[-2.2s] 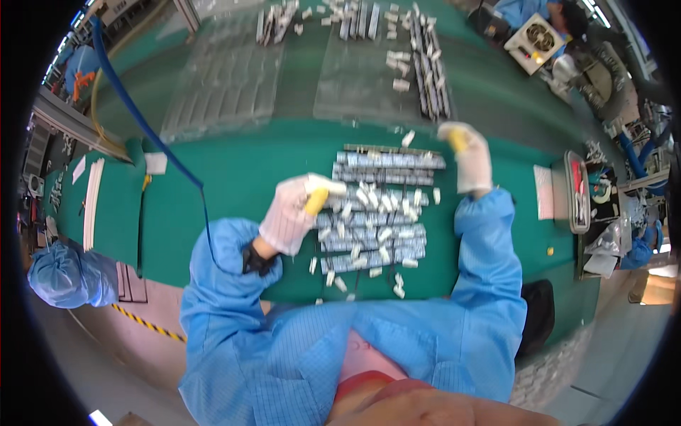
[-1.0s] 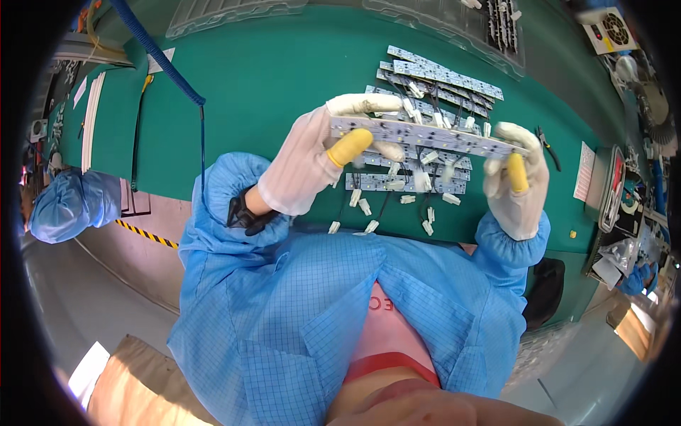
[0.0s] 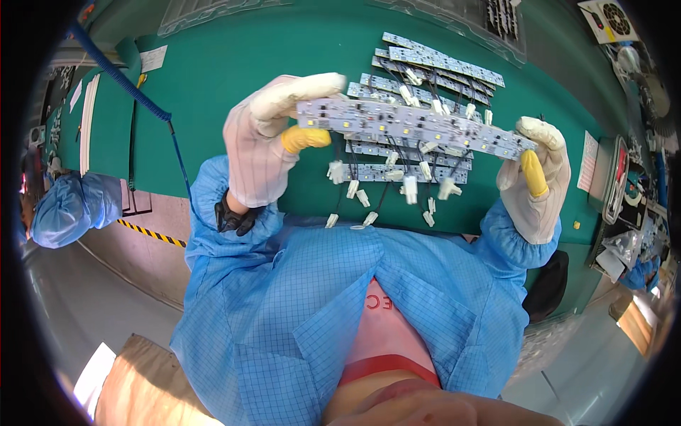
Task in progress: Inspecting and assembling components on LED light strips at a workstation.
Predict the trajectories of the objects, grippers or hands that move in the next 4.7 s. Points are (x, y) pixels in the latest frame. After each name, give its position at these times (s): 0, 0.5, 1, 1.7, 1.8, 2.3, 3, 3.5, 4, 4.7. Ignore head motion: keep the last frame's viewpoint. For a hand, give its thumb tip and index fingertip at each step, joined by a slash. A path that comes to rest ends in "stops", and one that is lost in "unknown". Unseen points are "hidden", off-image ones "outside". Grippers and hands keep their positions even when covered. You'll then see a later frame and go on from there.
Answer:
LED strip with wired connectors: (417, 124) (421, 121) (420, 121) (420, 132) (420, 132) (428, 120) (384, 128) (411, 121) (426, 116) (412, 109)
left hand: (330, 149)/(335, 84) (299, 116)/(298, 60) (297, 123)/(290, 62) (301, 153)/(281, 84) (301, 156)/(278, 85) (302, 138)/(286, 71) (317, 143)/(329, 81) (306, 130)/(307, 72) (298, 103)/(295, 64) (315, 115)/(309, 61)
right hand: (533, 159)/(522, 120) (514, 163)/(508, 120) (506, 163)/(512, 120) (486, 151)/(504, 103) (479, 147)/(504, 99) (495, 166)/(521, 95) (539, 150)/(504, 98) (536, 168)/(518, 122) (521, 166)/(509, 117) (524, 152)/(512, 110)

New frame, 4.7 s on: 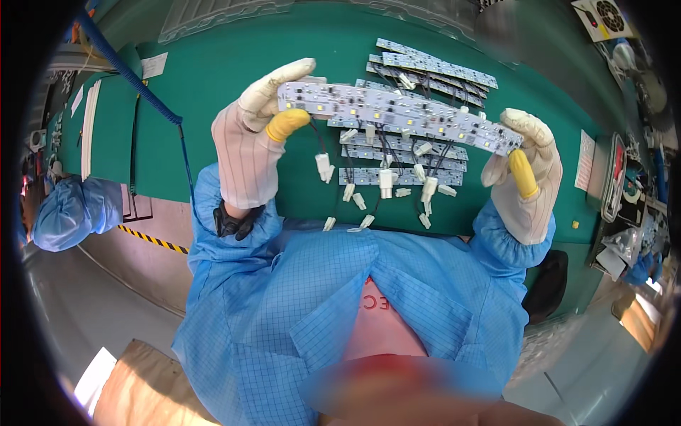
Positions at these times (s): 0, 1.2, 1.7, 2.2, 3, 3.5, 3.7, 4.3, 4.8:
LED strip with wired connectors: (402, 111) (408, 103) (409, 106) (391, 102) (246, 81) (239, 78) stops
LED strip with wired connectors: (441, 67) (441, 67) (441, 67) (441, 67) (436, 71) (425, 119) (421, 117) (403, 115) (393, 114)
left hand: (311, 118)/(305, 67) (304, 91)/(313, 71) (296, 92)/(303, 78) (292, 105)/(303, 72) (192, 80)/(188, 66) (346, 151)/(350, 88) (335, 140)/(337, 85) (302, 125)/(306, 68) (279, 102)/(280, 59)
right hand: (516, 151)/(505, 111) (531, 145)/(498, 116) (514, 126)/(480, 120) (519, 131)/(483, 108) (481, 84)/(484, 65) (506, 126)/(502, 104) (536, 130)/(513, 106) (519, 145)/(514, 114) (511, 160)/(498, 116)

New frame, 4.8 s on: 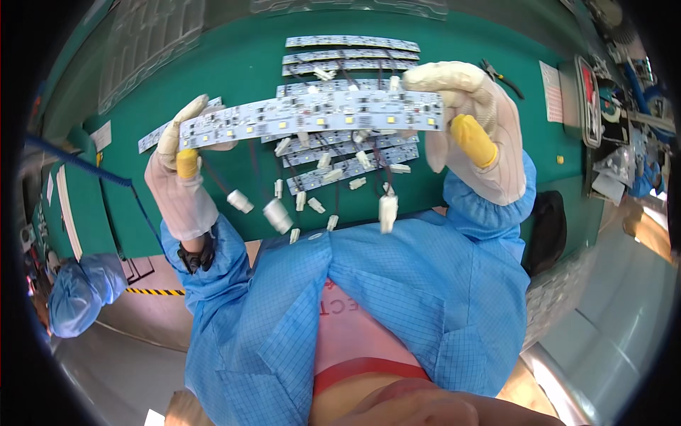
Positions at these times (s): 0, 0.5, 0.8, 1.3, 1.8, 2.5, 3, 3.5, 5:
LED strip with wired connectors: (311, 113) (303, 110) (300, 109) (299, 104) (287, 98) (307, 97) (219, 96) (171, 115) (171, 115)
LED strip with wired connectors: (353, 42) (353, 42) (353, 42) (353, 42) (353, 42) (353, 42) (353, 42) (357, 36) (301, 115)
left hand: (191, 149)/(191, 102) (206, 162)/(198, 104) (206, 178)/(203, 105) (202, 163)/(202, 100) (192, 156)/(192, 96) (190, 131)/(201, 99) (145, 140)/(145, 110) (129, 139)/(119, 120) (196, 165)/(196, 109)
right hand: (439, 123)/(416, 76) (444, 91)/(425, 63) (436, 80)/(417, 56) (442, 82)/(419, 57) (417, 68)/(399, 49) (438, 72)/(405, 83) (401, 89)/(390, 46) (421, 45)/(422, 23) (429, 109)/(415, 65)

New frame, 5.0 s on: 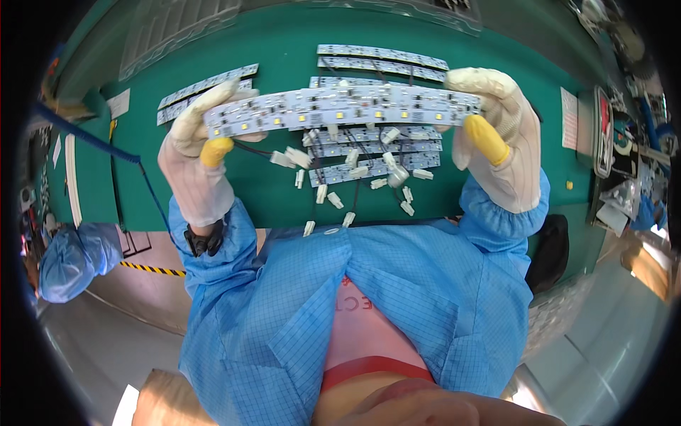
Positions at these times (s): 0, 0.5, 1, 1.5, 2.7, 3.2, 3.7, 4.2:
LED strip with wired connectors: (343, 106) (340, 102) (330, 105) (334, 94) (312, 84) (198, 76) stops
LED strip with wired connectors: (383, 53) (383, 53) (383, 53) (383, 53) (383, 53) (388, 49) (379, 101) (351, 96)
left hand: (228, 140)/(230, 85) (223, 122)/(221, 79) (251, 157)/(246, 86) (229, 93)/(229, 65) (221, 90)/(232, 54) (154, 86)/(147, 73) (295, 148)/(284, 91) (242, 146)/(248, 81)
right hand: (468, 119)/(455, 76) (466, 121)/(452, 78) (464, 86)/(451, 63) (466, 121)/(442, 77) (448, 94)/(428, 61) (453, 62)/(450, 39) (482, 89)/(472, 67) (501, 103)/(472, 70)

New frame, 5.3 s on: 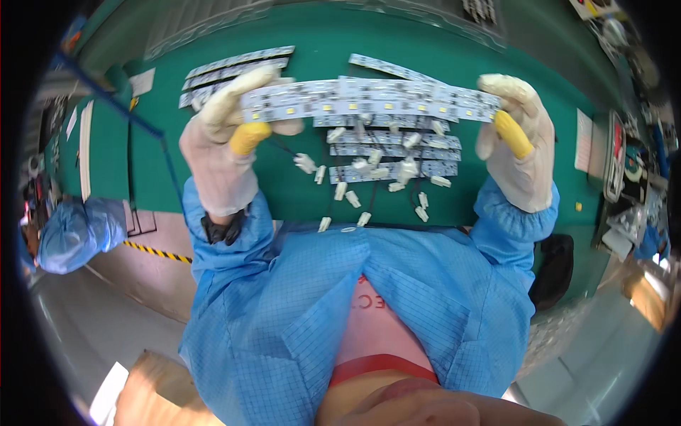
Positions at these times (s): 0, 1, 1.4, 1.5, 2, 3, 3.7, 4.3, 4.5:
LED strip with wired connectors: (372, 98) (364, 102) (366, 95) (369, 91) (381, 93) (233, 47) (231, 55) stops
LED strip with wired connectors: (402, 70) (402, 70) (402, 70) (402, 70) (402, 70) (402, 70) (407, 102) (391, 99) (381, 101)
left hand: (267, 127)/(263, 72) (259, 146)/(268, 75) (266, 84)/(264, 56) (268, 87)/(262, 54) (275, 97)/(282, 81) (176, 70)/(186, 47) (317, 138)/(310, 75) (274, 141)/(284, 76) (271, 132)/(273, 73)
right hand: (497, 109)/(482, 81) (500, 106)/(476, 82) (492, 134)/(468, 90) (487, 116)/(468, 83) (500, 94)/(468, 88) (462, 96)/(458, 67) (493, 100)/(483, 85) (518, 117)/(490, 80) (505, 119)/(487, 85)

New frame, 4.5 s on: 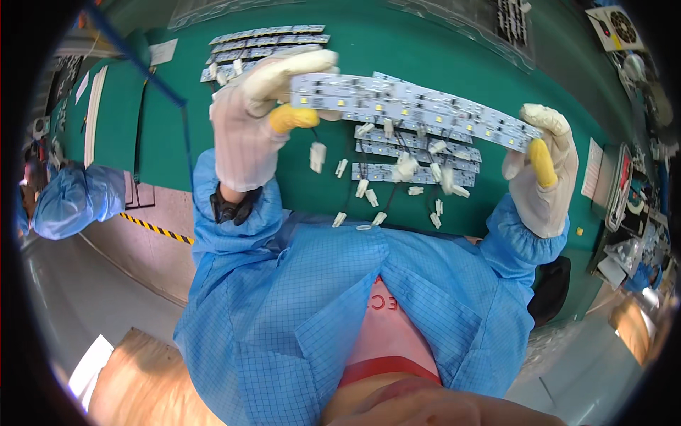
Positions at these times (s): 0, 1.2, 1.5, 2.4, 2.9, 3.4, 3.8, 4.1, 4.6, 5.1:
LED strip with wired connectors: (419, 104) (411, 102) (409, 104) (411, 96) (415, 99) (346, 40) (270, 22) stops
LED strip with wired connectors: (435, 108) (435, 108) (435, 108) (435, 108) (435, 108) (435, 108) (434, 94) (440, 121) (429, 111) (426, 109)
left hand: (317, 117)/(322, 57) (311, 112)/(308, 49) (325, 134)/(320, 62) (309, 91)/(331, 71) (289, 76)/(299, 67) (247, 26)/(267, 8) (205, 30)/(215, 9) (346, 163)/(363, 58) (352, 131)/(347, 75) (318, 108)/(315, 55)
right hand: (538, 144)/(523, 108) (535, 142)/(515, 106) (534, 126)/(510, 99) (532, 130)/(503, 110) (532, 130)/(498, 123) (481, 136)/(487, 87) (481, 120)/(485, 101) (546, 136)/(529, 111) (543, 128)/(527, 106) (520, 140)/(521, 114)

